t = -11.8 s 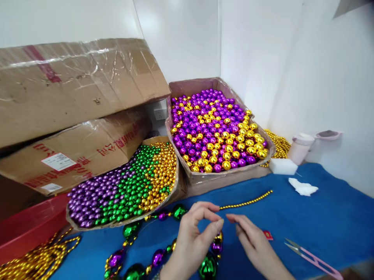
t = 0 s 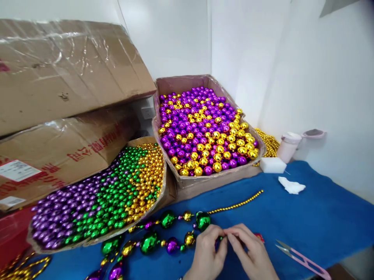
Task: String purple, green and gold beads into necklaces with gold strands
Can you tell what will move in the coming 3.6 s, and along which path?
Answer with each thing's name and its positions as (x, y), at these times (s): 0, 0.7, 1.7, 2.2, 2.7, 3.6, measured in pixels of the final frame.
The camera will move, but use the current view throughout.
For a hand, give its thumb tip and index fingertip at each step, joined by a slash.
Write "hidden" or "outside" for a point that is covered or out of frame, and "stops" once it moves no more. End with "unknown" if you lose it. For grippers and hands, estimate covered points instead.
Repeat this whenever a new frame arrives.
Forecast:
purple, green and gold bead necklace with gold strand: (172, 246) (172, 231) (202, 233) (191, 237) (164, 235) outside
long beading needle: hidden (261, 210) hidden hidden (302, 222) (302, 222)
left hand: (225, 236)/(231, 241) (227, 232)/(229, 238) (217, 208)/(219, 219) (200, 204)/(204, 212) (221, 234)/(218, 244) (222, 216)/(206, 237)
right hand: (232, 236)/(225, 233) (280, 192)/(283, 205) (265, 190)/(265, 186) (247, 205)/(235, 192) (212, 218)/(196, 204) (212, 168)/(217, 189)

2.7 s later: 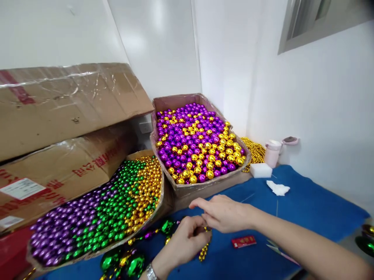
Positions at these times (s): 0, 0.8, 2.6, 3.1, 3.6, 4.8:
purple, green and gold bead necklace with gold strand: (164, 237) (172, 265) outside (184, 276) (180, 268) (184, 274)
left hand: (213, 232)/(211, 242) (211, 214)/(198, 231) (223, 227)/(219, 244) (207, 219)/(207, 233) (195, 225)/(202, 219) (192, 243)/(210, 225)
right hand: (204, 218)/(191, 208) (197, 173)/(201, 187) (97, 92)/(102, 120) (175, 223)/(170, 218) (215, 252)/(217, 259) (198, 227)/(193, 236)

